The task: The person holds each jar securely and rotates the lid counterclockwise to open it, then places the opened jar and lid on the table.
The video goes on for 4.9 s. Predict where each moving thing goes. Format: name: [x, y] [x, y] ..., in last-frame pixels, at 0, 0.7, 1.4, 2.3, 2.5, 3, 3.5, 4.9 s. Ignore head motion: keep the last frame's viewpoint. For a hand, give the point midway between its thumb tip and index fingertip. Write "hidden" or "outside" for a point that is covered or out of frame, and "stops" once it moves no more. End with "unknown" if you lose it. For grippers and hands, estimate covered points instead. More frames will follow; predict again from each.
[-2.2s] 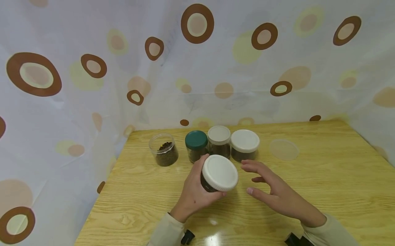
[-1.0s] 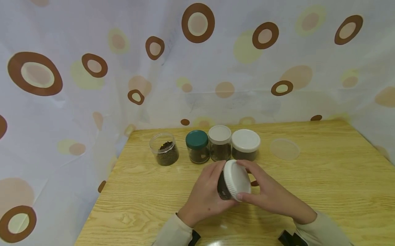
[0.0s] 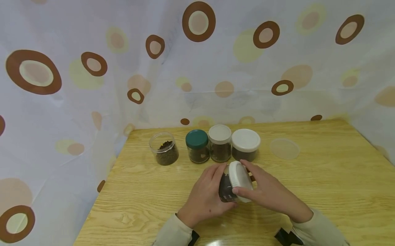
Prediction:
clear plastic jar of dark beans: [226, 186] [222, 185] [219, 188] [219, 186] [219, 186] [220, 185] [217, 187] [216, 188]
right hand: [240, 170] [236, 172] [235, 178] [235, 176] [237, 172] [237, 168] [233, 177] [234, 172]

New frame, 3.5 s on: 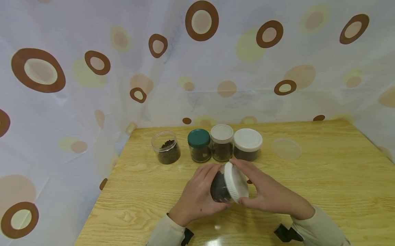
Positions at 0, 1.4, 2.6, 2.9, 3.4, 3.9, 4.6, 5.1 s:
right hand: [235, 176] [236, 172] [239, 166] [236, 168] [235, 175] [235, 175] [238, 168] [233, 177]

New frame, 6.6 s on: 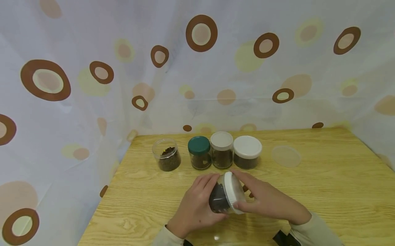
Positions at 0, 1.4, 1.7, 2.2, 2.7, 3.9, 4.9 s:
left hand: [229, 192] [230, 191] [229, 191] [227, 191] [227, 191] [228, 192] [218, 185]
right hand: [233, 181] [238, 175] [234, 182] [233, 186] [235, 175] [235, 187] [238, 181]

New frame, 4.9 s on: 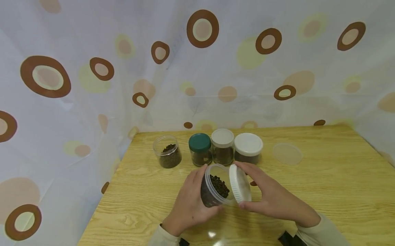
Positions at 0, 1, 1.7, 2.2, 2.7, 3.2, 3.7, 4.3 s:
clear plastic jar of dark beans: [216, 186] [173, 171] [163, 172] stops
white ribbed screw lid: [240, 185] [266, 182] [269, 184] [279, 181] [292, 180] [294, 177] [297, 176] [300, 176]
left hand: [219, 182] [177, 169] [165, 169] [163, 172] [160, 171] [169, 170] [176, 172] [184, 170]
right hand: [239, 178] [264, 176] [267, 178] [277, 174] [288, 175] [292, 174] [292, 174] [280, 174]

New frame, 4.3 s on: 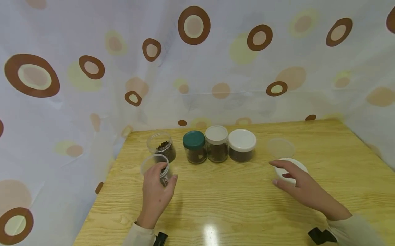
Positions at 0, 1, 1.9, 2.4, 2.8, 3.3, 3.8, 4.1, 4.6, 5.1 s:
wide clear jar of dark contents: [241, 154] [241, 154] [241, 154] [241, 154] [249, 153] [250, 153] [251, 155] [253, 155] [247, 154] [224, 161]
wide white screw lid: [242, 140] [242, 140] [242, 140] [242, 140] [248, 139] [248, 139] [251, 140] [256, 142] [250, 139] [221, 144]
left hand: [179, 167] [234, 147] [249, 142] [252, 143] [251, 142] [250, 141] [251, 143] [257, 143] [253, 142] [228, 145]
right hand: [272, 168] [256, 186] [263, 190] [267, 190] [265, 191] [265, 192] [266, 191] [268, 188] [270, 184] [263, 182]

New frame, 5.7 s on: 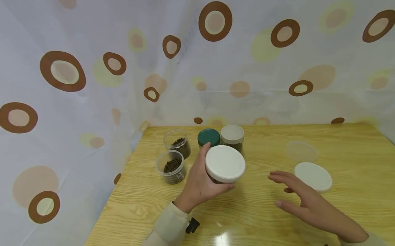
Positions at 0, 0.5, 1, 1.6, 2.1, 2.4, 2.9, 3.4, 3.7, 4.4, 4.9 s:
wide clear jar of dark contents: [220, 178] [226, 185] [236, 192] [239, 191] [238, 190] [238, 191] [236, 191] [234, 193] [233, 192] [233, 191] [236, 193]
wide white screw lid: [225, 163] [234, 172] [247, 183] [253, 184] [253, 183] [252, 184] [252, 185] [252, 186] [251, 187] [249, 187] [251, 189]
left hand: [226, 161] [235, 170] [248, 179] [250, 182] [248, 182] [247, 184] [245, 184] [244, 187] [243, 186] [242, 185] [244, 188]
right hand: [273, 186] [266, 183] [254, 179] [252, 180] [253, 177] [251, 175] [250, 175] [250, 183] [249, 182] [253, 173] [252, 178]

